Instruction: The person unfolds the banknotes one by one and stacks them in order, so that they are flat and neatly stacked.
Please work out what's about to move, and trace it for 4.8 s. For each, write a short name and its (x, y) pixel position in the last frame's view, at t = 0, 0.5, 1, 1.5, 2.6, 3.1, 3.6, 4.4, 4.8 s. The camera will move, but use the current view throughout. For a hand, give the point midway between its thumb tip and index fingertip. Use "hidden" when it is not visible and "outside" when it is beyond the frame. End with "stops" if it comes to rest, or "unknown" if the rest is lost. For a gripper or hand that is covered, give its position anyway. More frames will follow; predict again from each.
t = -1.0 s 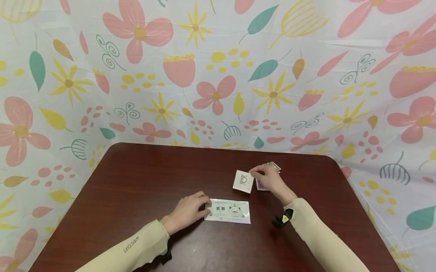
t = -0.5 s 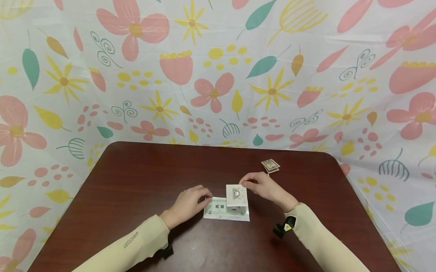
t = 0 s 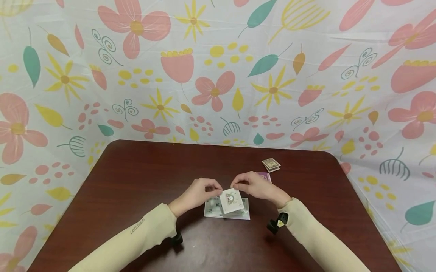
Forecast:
pale cream banknote: (231, 200) (231, 198) (224, 178) (225, 180) (228, 181) (227, 180) (229, 188) (228, 198) (228, 205)
left hand: (229, 192) (228, 194) (221, 183) (223, 187) (224, 183) (218, 182) (217, 187) (218, 195) (218, 203)
right hand: (240, 188) (238, 184) (241, 174) (241, 178) (247, 177) (252, 178) (253, 182) (251, 196) (250, 202)

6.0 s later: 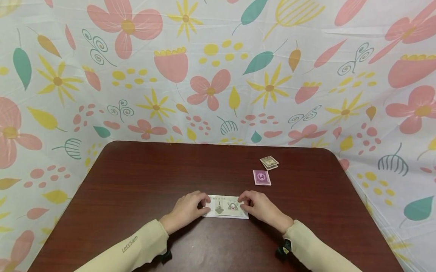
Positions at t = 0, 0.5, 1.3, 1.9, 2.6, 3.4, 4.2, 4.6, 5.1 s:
purple banknote: (262, 178) (262, 178) (258, 177) (254, 178) (250, 178) (238, 192) (233, 198) (228, 197) (226, 196)
left hand: (217, 206) (216, 206) (216, 206) (216, 206) (217, 206) (221, 195) (227, 191) (219, 191) (216, 191)
right hand: (247, 203) (275, 184) (273, 182) (271, 176) (266, 174) (254, 184) (251, 190) (252, 189) (250, 196)

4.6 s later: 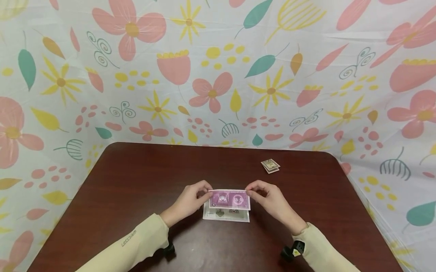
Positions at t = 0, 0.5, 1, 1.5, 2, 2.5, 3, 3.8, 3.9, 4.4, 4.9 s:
purple banknote: (229, 199) (225, 200) (226, 203) (227, 207) (227, 208) (229, 206) (229, 207) (224, 213) stops
left hand: (220, 193) (217, 194) (219, 196) (218, 204) (219, 207) stops
right hand: (253, 192) (252, 198) (250, 204) (249, 207) (249, 209) (249, 209) (248, 211) (272, 185) (276, 179) (286, 166) (283, 166)

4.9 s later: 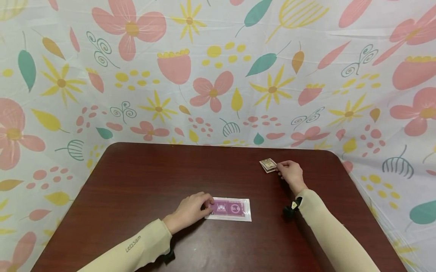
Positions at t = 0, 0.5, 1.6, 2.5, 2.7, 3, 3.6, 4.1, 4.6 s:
yellow-brown banknote: (268, 165) (265, 169) (248, 186) (232, 208) (233, 208) (231, 203) (230, 196) (228, 197) (228, 206)
left hand: (220, 207) (220, 207) (220, 207) (230, 196) (231, 197) (227, 197) (220, 191) (222, 196) (222, 204)
right hand: (284, 165) (280, 166) (263, 181) (246, 199) (247, 199) (252, 196) (253, 190) (252, 198) (249, 207)

